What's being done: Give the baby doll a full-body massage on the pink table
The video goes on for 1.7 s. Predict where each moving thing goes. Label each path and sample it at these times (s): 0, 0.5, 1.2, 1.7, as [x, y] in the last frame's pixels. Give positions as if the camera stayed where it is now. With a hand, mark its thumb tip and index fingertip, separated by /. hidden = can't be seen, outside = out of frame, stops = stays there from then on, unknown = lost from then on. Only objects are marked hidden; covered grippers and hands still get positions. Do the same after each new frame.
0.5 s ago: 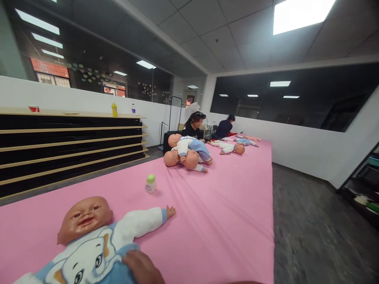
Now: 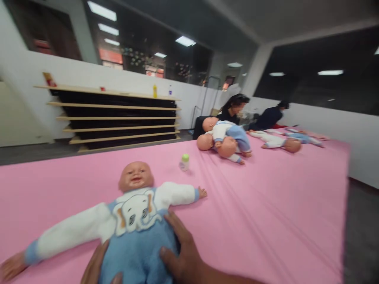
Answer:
baby doll in blue and white elephant romper: [140, 235] [139, 246] [140, 253] [138, 258]
right hand: [162, 255]/[169, 217] [162, 264]/[165, 218] [163, 258]/[163, 222] [163, 256]/[164, 222]

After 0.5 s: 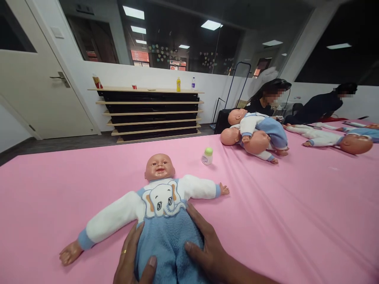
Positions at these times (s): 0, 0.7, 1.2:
baby doll in blue and white elephant romper: [166, 225] [166, 230] [165, 234]

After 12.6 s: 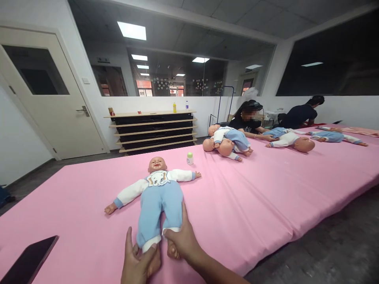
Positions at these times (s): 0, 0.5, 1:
right hand: [169, 230]/[186, 202] [180, 245]/[186, 203] [180, 239]/[184, 205]

